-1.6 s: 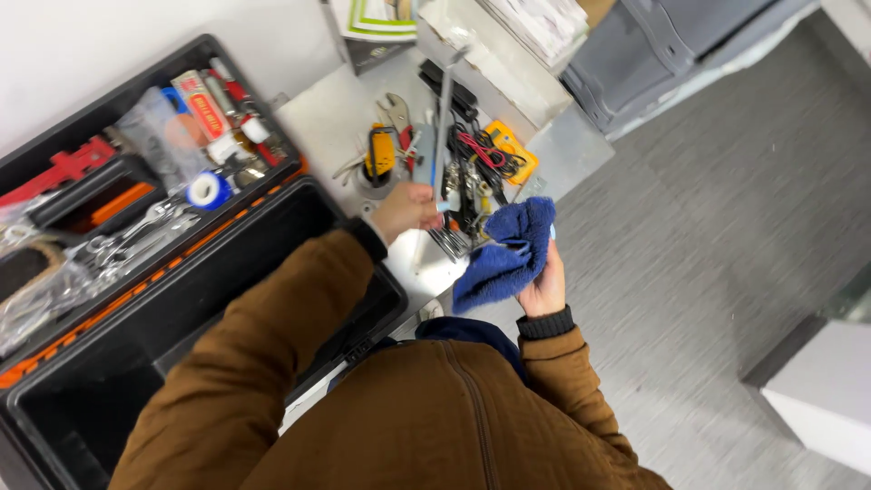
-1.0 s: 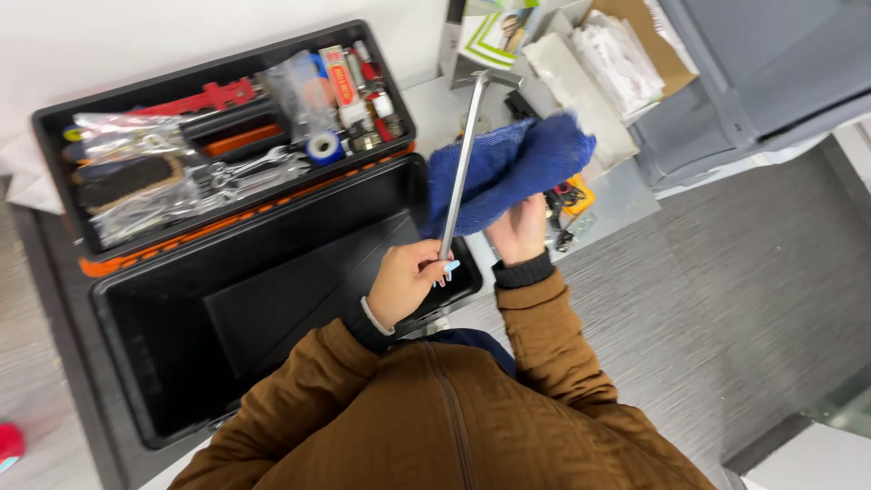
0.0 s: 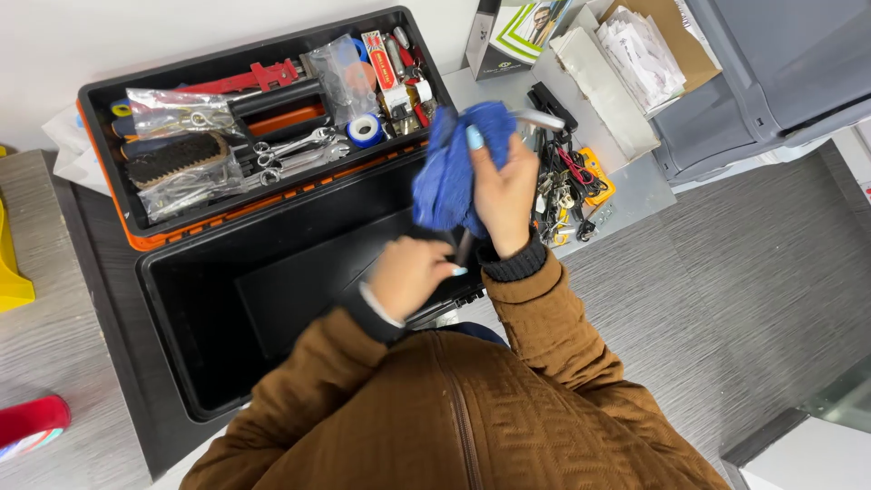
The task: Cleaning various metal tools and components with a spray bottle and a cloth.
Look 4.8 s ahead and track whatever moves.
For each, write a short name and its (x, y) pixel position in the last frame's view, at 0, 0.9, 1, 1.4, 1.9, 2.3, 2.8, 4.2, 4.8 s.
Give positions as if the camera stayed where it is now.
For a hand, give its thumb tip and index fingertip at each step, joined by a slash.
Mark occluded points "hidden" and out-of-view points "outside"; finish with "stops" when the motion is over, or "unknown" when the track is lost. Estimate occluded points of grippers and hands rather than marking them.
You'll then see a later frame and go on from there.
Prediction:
blue microfiber cloth: (460, 166) (422, 222) (438, 220) (433, 230) (431, 194) (515, 141) (457, 149) (427, 189) (419, 238)
large silver hex key: (487, 184) (396, 177) (395, 176) (404, 184) (389, 179) (348, 151) (446, 155) (460, 125) (391, 168)
left hand: (455, 269)/(447, 257) (338, 134)/(337, 117) (311, 138)/(318, 121) (362, 164)/(363, 150) (320, 145)/(327, 150) (234, 164)/(252, 170) (348, 196)/(353, 191) (382, 231)/(376, 224) (347, 116)/(361, 118)
right hand: (472, 133)/(474, 123) (413, 203)/(434, 196) (429, 204)/(450, 198) (414, 204)/(435, 191) (409, 195)/(419, 173) (533, 113)/(528, 106) (512, 118)/(494, 95) (451, 148)/(436, 148) (418, 209)/(414, 211)

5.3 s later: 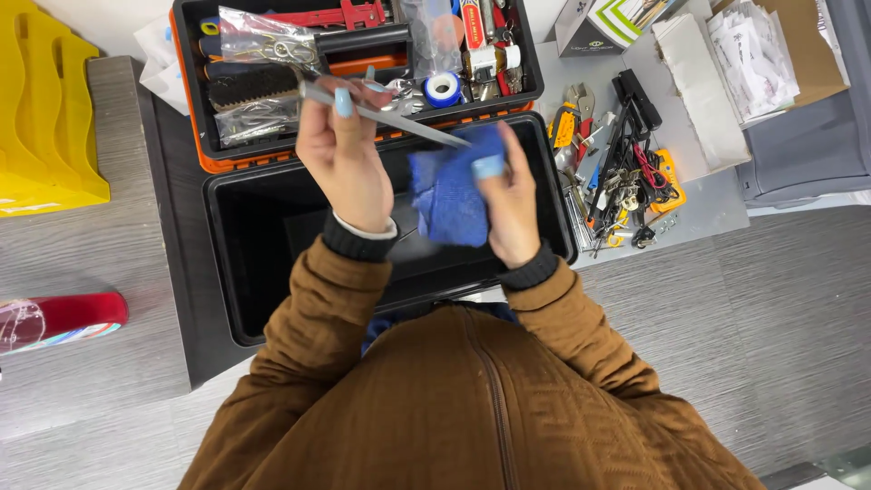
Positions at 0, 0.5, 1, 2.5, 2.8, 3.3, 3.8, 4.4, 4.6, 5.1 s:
blue microfiber cloth: (455, 188) (466, 179) (470, 163) (551, 275) (525, 280) (466, 243) (451, 234) (442, 233) (441, 232) (434, 227)
large silver hex key: (388, 118) (436, 166) (441, 173) (395, 271) (408, 268) (311, 233) (300, 239) stops
long thin metal rod: (425, 233) (425, 233) (425, 233) (425, 233) (425, 233) (425, 233) (376, 252) (382, 243) (386, 242) (385, 233)
left hand: (345, 99)/(355, 96) (433, 181)/(439, 153) (442, 169)/(450, 154) (357, 258)/(353, 248) (365, 256)/(366, 255) (256, 260)/(253, 266) (241, 275)/(240, 282) stops
right hand: (481, 165)/(497, 126) (475, 146)/(477, 131) (487, 145)/(480, 124) (578, 249)/(569, 253) (531, 241)/(546, 265) (428, 252)/(390, 256) (415, 232)/(411, 228) (411, 231)/(409, 229) (410, 232)/(404, 229) (401, 236)/(394, 231)

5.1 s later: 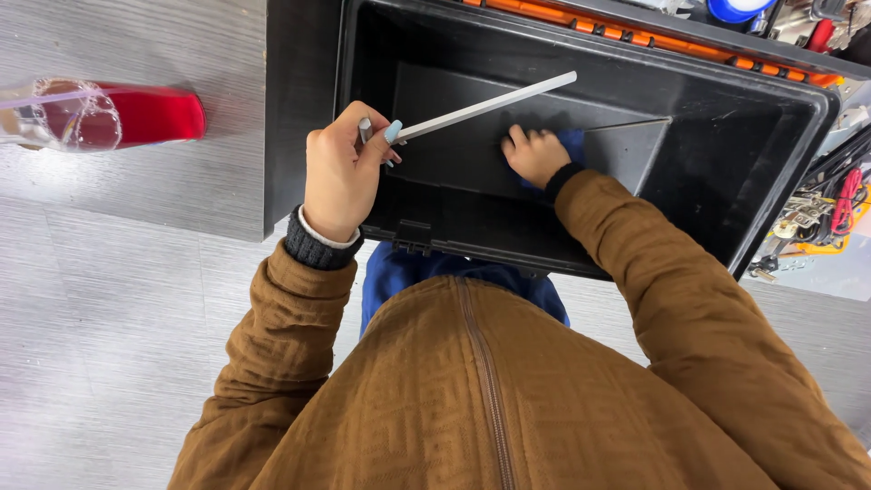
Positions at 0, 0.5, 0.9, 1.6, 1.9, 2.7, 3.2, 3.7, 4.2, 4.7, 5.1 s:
blue microfiber cloth: (558, 154) (552, 175) (641, 243) (644, 250) (640, 234) (739, 322) (690, 332) (689, 333) (687, 333) (682, 331) (670, 329)
large silver hex key: (479, 108) (489, 121) (504, 182) (480, 202) (490, 198) hidden hidden (339, 115) stops
flat gray metal strip: hidden hidden hidden hidden hidden hidden (715, 138) (715, 138) (753, 142) (772, 120) (782, 126)
long thin metal rod: (524, 137) (558, 147) (558, 147) (558, 147) (558, 147) hidden hidden hidden hidden hidden hidden
left hand: (394, 124)/(389, 132) (407, 130)/(406, 129) (454, 146)/(462, 141) (433, 166)/(433, 150) (451, 180)/(460, 183) (708, 207)/(724, 201) (763, 124)/(767, 117) (704, 150)/(701, 149) (747, 163)/(743, 160) (765, 117)/(761, 117) (754, 131)/(742, 128)
right hand: (516, 149)/(510, 141) (533, 157)/(515, 132) (640, 211)/(642, 183) (649, 213)/(655, 190) (652, 199)/(657, 179) (821, 322)/(806, 308) (737, 332)/(729, 324) (728, 332)/(720, 324) (722, 328)/(712, 320) (718, 324)/(706, 317) (706, 321)/(692, 317)

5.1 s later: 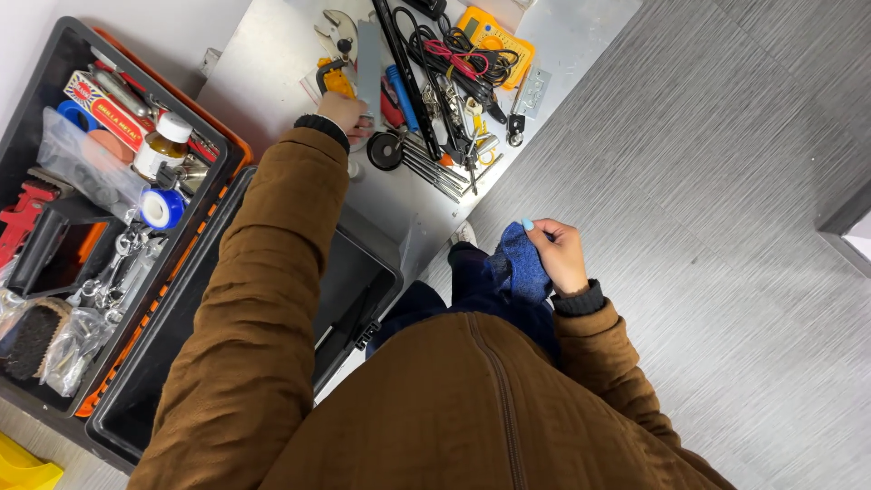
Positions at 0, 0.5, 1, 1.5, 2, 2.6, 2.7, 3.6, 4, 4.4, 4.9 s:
blue microfiber cloth: (521, 264) (481, 257) (476, 240) (467, 249) (463, 247) (452, 238) (453, 237) (175, 285) (37, 420) (51, 477) outside
slimmer silver hex key: hidden hidden hidden hidden (456, 184) (404, 144) (365, 155) outside outside outside outside
flat gray metal strip: (369, 71) (348, 105) (348, 105) (348, 105) (348, 105) (348, 105) (348, 105) (348, 105) (348, 105) (348, 105) hidden
left hand: (365, 105)/(364, 108) (426, 130)/(398, 139) (436, 141)/(419, 139) (462, 185)/(461, 176) (460, 167)/(460, 164) (411, 132)/(412, 124) (382, 135)/(386, 127) (17, 452)/(33, 436) (68, 469)/(69, 470) outside outside
right hand: (526, 224)/(520, 230) (476, 224)/(476, 186) (478, 208)/(484, 178) (464, 222)/(479, 174) (459, 219)/(476, 172) (448, 206)/(455, 175) (443, 204)/(446, 194) (182, 274)/(159, 244) (57, 396)/(3, 404) (41, 457)/(26, 465) outside

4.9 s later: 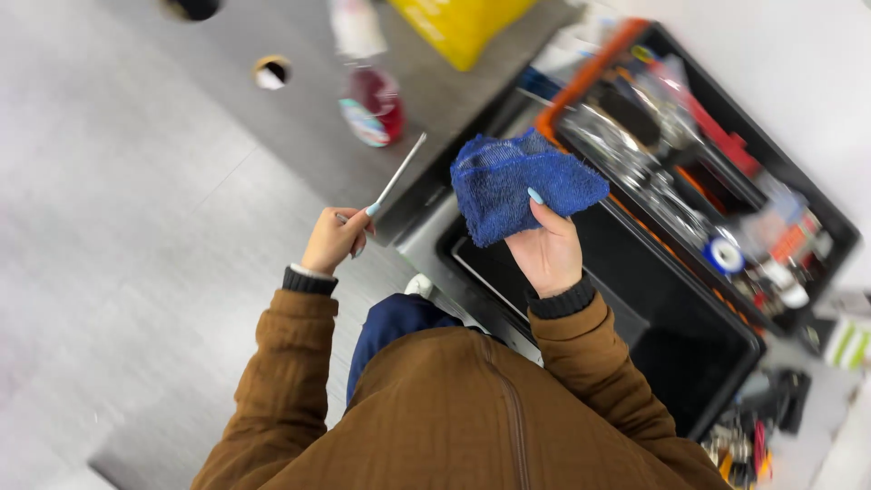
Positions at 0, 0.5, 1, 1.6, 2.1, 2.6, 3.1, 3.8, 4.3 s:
blue microfiber cloth: (517, 184) (399, 189) (324, 156) (271, 151) (271, 132) (280, 137) (296, 141) (300, 143) (244, 171)
slimmer silver hex key: (395, 178) (286, 176) (249, 181) (164, 192) stops
spray bottle of red cleaner: (367, 84) (367, 84) (367, 84) (365, 76) (412, 186) (407, 248) (408, 243) (417, 257) (374, 81)
left hand: (371, 208)/(372, 233) (308, 189)/(313, 188) (268, 181)/(320, 151) (227, 180)/(257, 140) (257, 159)/(272, 122) (253, 167)/(280, 130) (266, 170)/(293, 135) (269, 168)/(293, 135) (209, 198)/(230, 161)
right hand: (535, 198)/(526, 168) (422, 184)/(404, 169) (342, 153)/(329, 135) (305, 84)/(307, 21) (313, 166)/(291, 105) (313, 216)/(311, 163) (320, 209)/(323, 153) (334, 231)/(331, 183) (281, 38)/outside

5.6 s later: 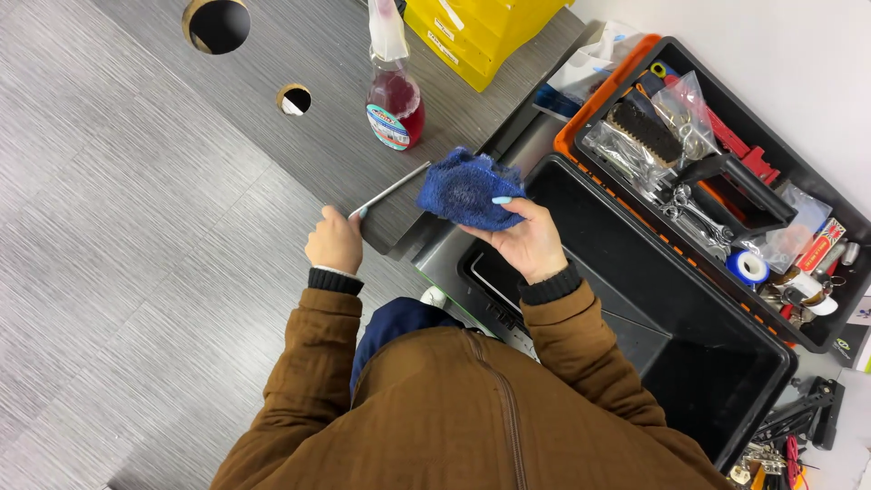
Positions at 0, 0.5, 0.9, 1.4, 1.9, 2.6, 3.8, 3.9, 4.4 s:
blue microfiber cloth: (471, 191) (509, 191) (642, 235) (775, 285) outside (822, 287) (862, 305) (843, 309) (828, 326)
slimmer silver hex key: (389, 189) (436, 182) (824, 236) outside outside outside outside outside outside
left hand: (362, 217)/(332, 221) (373, 221)/(378, 215) (594, 236)/(592, 245) (738, 313)/(732, 326) (767, 304)/(764, 323) (780, 274)/(780, 252) (817, 242)/(818, 247) (822, 243)/(822, 254) (812, 227)/(810, 235)
right hand: (505, 200)/(480, 183) (533, 218)/(512, 181) (691, 263)/(658, 224) (756, 308)/(748, 301) (868, 315)/outside (816, 298)/(814, 279) (841, 317)/(859, 303) (831, 313)/(854, 303) (814, 326)/(814, 318)

